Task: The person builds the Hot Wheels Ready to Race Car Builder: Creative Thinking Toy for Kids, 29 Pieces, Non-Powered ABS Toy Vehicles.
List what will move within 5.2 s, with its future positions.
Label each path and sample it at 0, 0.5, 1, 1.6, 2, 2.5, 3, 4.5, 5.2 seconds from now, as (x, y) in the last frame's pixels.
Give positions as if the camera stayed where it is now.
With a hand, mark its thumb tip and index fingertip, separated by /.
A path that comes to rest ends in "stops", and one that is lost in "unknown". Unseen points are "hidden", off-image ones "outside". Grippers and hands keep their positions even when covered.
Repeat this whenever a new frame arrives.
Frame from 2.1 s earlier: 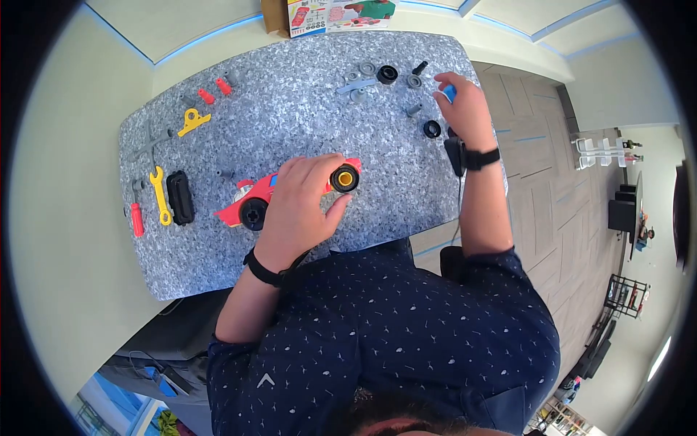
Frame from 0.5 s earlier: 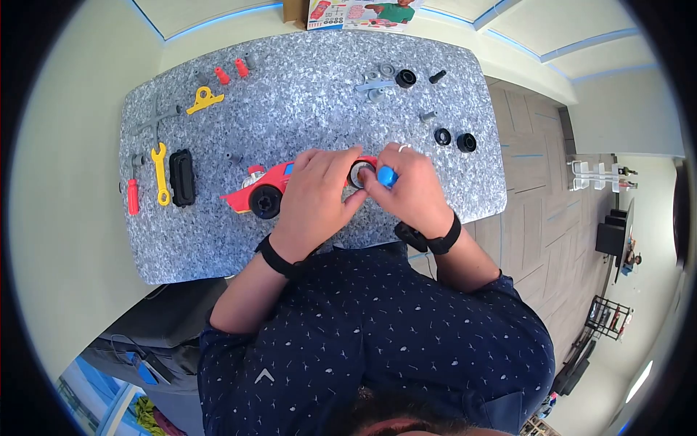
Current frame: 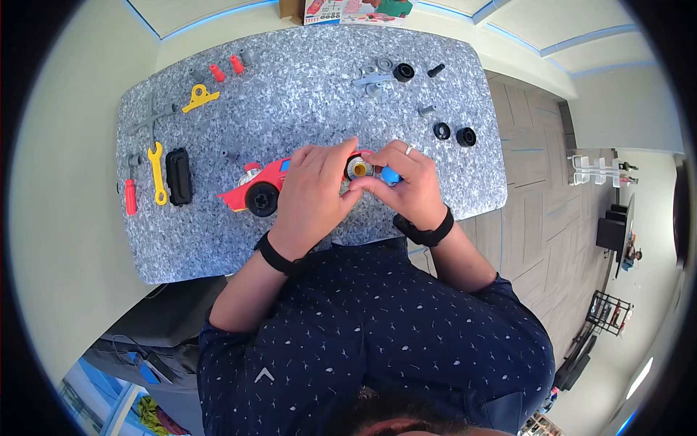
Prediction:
red and yellow toy car: (285, 180) (284, 180) (284, 182) (283, 183) (284, 182) (289, 179) (287, 181) (288, 178) (304, 176)
blue-handled screwdriver: (390, 175) (399, 170) (427, 125) (400, 161) (396, 168) (378, 159) (380, 157) (379, 166) (424, 158)
gray bolt: (426, 110) (426, 110) (421, 112) (359, 167) (362, 170) hidden hidden (356, 175) (363, 168)
left hand: (355, 184)/(356, 140) (358, 183)/(355, 140) (364, 191)/(358, 143) (370, 193)/(357, 142) (376, 192)/(363, 151) (362, 173)/(378, 147) (360, 168)/(371, 140) (367, 182)/(372, 149) (323, 196)/(315, 149)
right hand: (356, 186)/(366, 159) (366, 180)/(369, 154) (414, 125)/(420, 105) (377, 156)/(365, 146) (411, 176)/(371, 157) (380, 181)/(363, 153) (369, 180)/(371, 130) (359, 180)/(372, 144) (401, 154)/(401, 138)

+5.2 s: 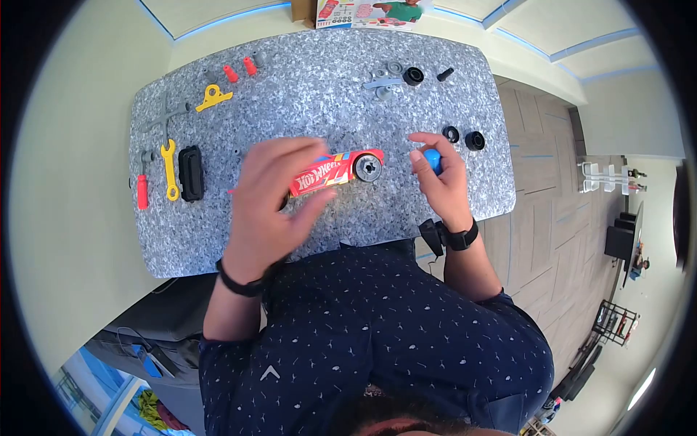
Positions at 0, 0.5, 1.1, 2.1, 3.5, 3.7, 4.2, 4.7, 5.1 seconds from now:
red and yellow toy car: (314, 173) (305, 177) (363, 185) (342, 161) (345, 169) (343, 166) (340, 167) (327, 175) (320, 175)
blue-handled screwdriver: (431, 160) (406, 177) (437, 177) (446, 110) (460, 140) (456, 135) (444, 135) (406, 74) (413, 75)
small black wheel: (413, 76) (413, 76) (413, 76) (413, 76) (308, 201) (307, 200) (313, 199) (293, 198) (294, 199)
left hand: (331, 194)/(324, 148) (351, 184)/(356, 158) (340, 207)/(307, 174) (318, 198)/(304, 161) (325, 203)/(317, 166) (323, 203)/(317, 166) (321, 204)/(319, 170) (304, 207)/(309, 171) (309, 226)/(306, 174)
right hand: (409, 156)/(410, 140) (388, 181)/(386, 155) (403, 191)/(420, 136) (429, 113)/(439, 85) (440, 147)/(453, 125) (439, 142)/(451, 126) (427, 136)/(439, 123) (404, 78)/(393, 63) (404, 86)/(401, 70)

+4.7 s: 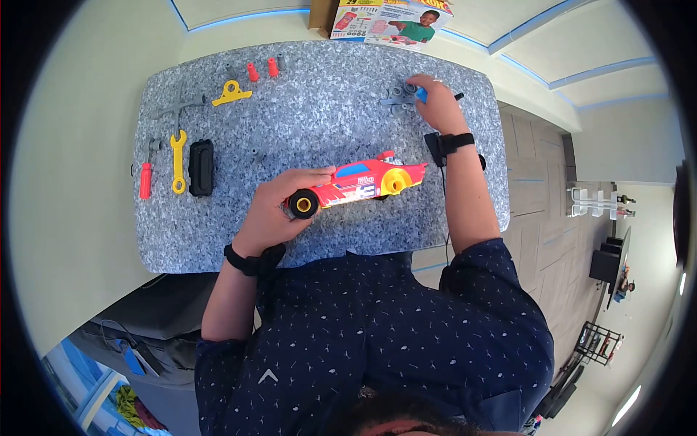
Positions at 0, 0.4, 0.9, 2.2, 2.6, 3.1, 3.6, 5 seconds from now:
red and yellow toy car: (356, 183) (353, 183) (352, 183) (359, 179) (338, 191) (352, 186) (347, 185) (353, 192)
blue-handled screwdriver: (420, 95) (426, 96) (446, 93) (325, 207) (356, 198) (420, 137) (416, 159) (385, 151)
small black wheel: (304, 204) (305, 205) (306, 204) (311, 203) (314, 202) (310, 203) (307, 199) (362, 135)
gray hubcap ring: (409, 88) (411, 92) (430, 95) (300, 209) (306, 209) (305, 209) (301, 204) hidden
left hand: (321, 213)/(331, 178) (326, 232)/(329, 180) (323, 227)/(329, 180) (316, 224)/(319, 187) (315, 227)/(323, 183) (320, 229)/(329, 177) (319, 245)/(323, 175) (329, 190)/(319, 145)
right hand: (418, 98)/(409, 83) (417, 106)/(416, 90) (433, 95)/(437, 91) (312, 226)/(295, 200) (326, 211)/(316, 180) (406, 143)/(400, 114) (391, 173)/(385, 147) (360, 157)/(368, 136)

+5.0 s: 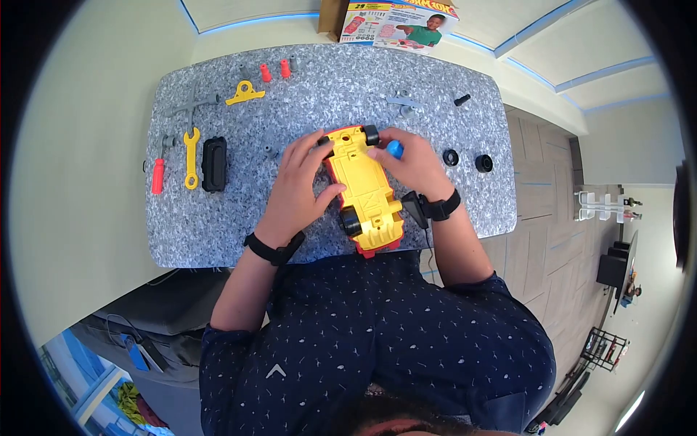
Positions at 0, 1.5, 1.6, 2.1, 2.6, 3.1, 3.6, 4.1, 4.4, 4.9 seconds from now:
red and yellow toy car: (364, 189) (379, 165) (378, 166) (370, 168) (364, 172) (376, 169) (379, 168) (373, 165) (373, 166) (363, 173)
blue-handled screwdriver: (394, 149) (371, 182) (365, 187) (356, 197) (372, 190) (368, 181) (352, 179) (356, 195) (357, 194) (377, 185)
small black wheel: (371, 135) (328, 201) (327, 199) (328, 201) (329, 196) stops
left hand: (340, 186)/(331, 142) (345, 202)/(340, 168) (347, 206)/(342, 168) (343, 214)/(342, 172) (341, 214)/(341, 170) (341, 214)/(341, 165) (340, 214)/(340, 167) (339, 209)/(335, 170) (339, 208)/(336, 169) (345, 219)/(338, 165)
right hand: (370, 155)/(377, 135) (342, 197)/(344, 183) (337, 199)/(338, 185) (333, 201)/(329, 188) (347, 203)/(341, 172) (342, 192)/(348, 169) (330, 191)/(344, 170) (331, 211)/(321, 183) (327, 208)/(333, 183) (349, 198)/(354, 158)

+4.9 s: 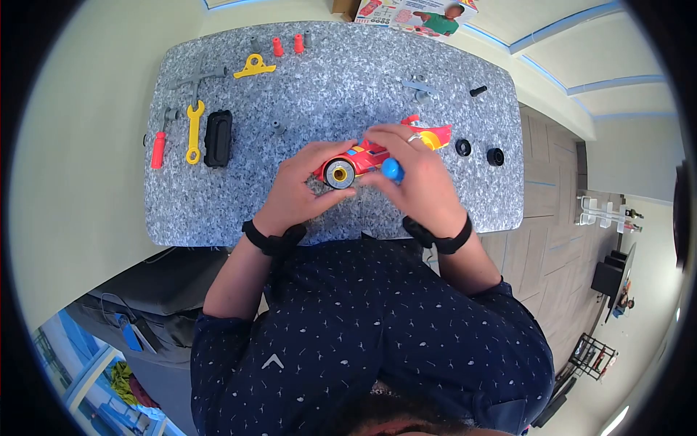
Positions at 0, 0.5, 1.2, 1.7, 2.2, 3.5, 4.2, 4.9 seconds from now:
red and yellow toy car: (378, 155) (380, 153) (380, 154) (380, 153) (363, 165) (381, 149) (376, 155) (362, 164)
blue-handled screwdriver: (392, 169) (396, 172) (392, 172) (392, 171) (384, 158) (296, 241) (341, 231) (351, 188)
gray bolt: (277, 126) (297, 138) (334, 160) (336, 170) (339, 175) hidden (338, 179) (322, 194)
left hand: (355, 202)/(352, 144) (277, 135)/(288, 118) (325, 173)/(334, 151) (358, 200)/(360, 142) (358, 184)/(358, 153) (357, 188)/(359, 145) (353, 189)/(348, 149) (345, 191)/(345, 155)
right hand: (361, 181)/(370, 139) (368, 174)/(376, 147) (365, 174)/(374, 148) (366, 174)/(374, 147) (433, 156)/(383, 140) (352, 197)/(321, 193) (348, 234)/(337, 223) (341, 209)/(337, 174)

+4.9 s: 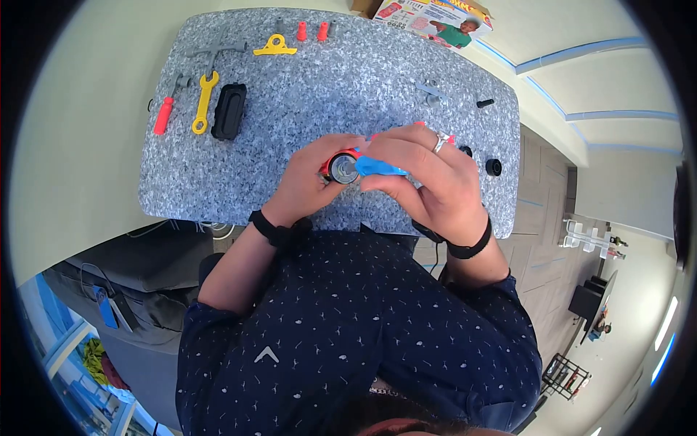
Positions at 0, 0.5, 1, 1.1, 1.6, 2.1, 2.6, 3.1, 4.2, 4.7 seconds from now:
red and yellow toy car: (376, 153) (376, 151) (364, 152) (379, 148) (371, 151) (379, 150) (349, 142) (356, 144) (359, 152) (361, 153)
blue-handled screwdriver: (377, 167) (370, 175) (362, 171) (360, 170) (368, 169) (386, 162) (497, 161) (510, 173) (462, 175) (478, 162)
small black wheel: (343, 168) (343, 168) (342, 168) (343, 169) (344, 169) (342, 169) hidden hidden (295, 153) (295, 153)
gray hubcap ring: (344, 169) (344, 169) (344, 170) (344, 170) (345, 170) (343, 170) hidden hidden (294, 154) (294, 153)
gray bolt: (346, 169) (341, 171) (338, 172) (338, 171) (342, 170) (345, 170) hidden hidden (293, 154) (291, 154)
large black wheel: (493, 167) (493, 167) (493, 167) (493, 167) (493, 167) (494, 167) (494, 167) (494, 167) (394, 162) (394, 159)
left hand: (356, 177)/(361, 142) (354, 180)/(360, 142) (351, 180)/(359, 143) (351, 179)/(357, 143) (351, 178)/(361, 143) (351, 178)/(359, 144) (293, 155)/(317, 118) (334, 167)/(358, 110) (405, 188)/(398, 129) (404, 187)/(397, 131)
right hand: (363, 186)/(367, 150) (374, 194)/(383, 156) (363, 177)/(366, 146) (363, 180)/(359, 155) (387, 179)/(383, 161) (404, 164)/(394, 143) (505, 153)/(497, 150) (498, 166)/(511, 158) (423, 178)/(441, 150) (458, 160)/(475, 144)

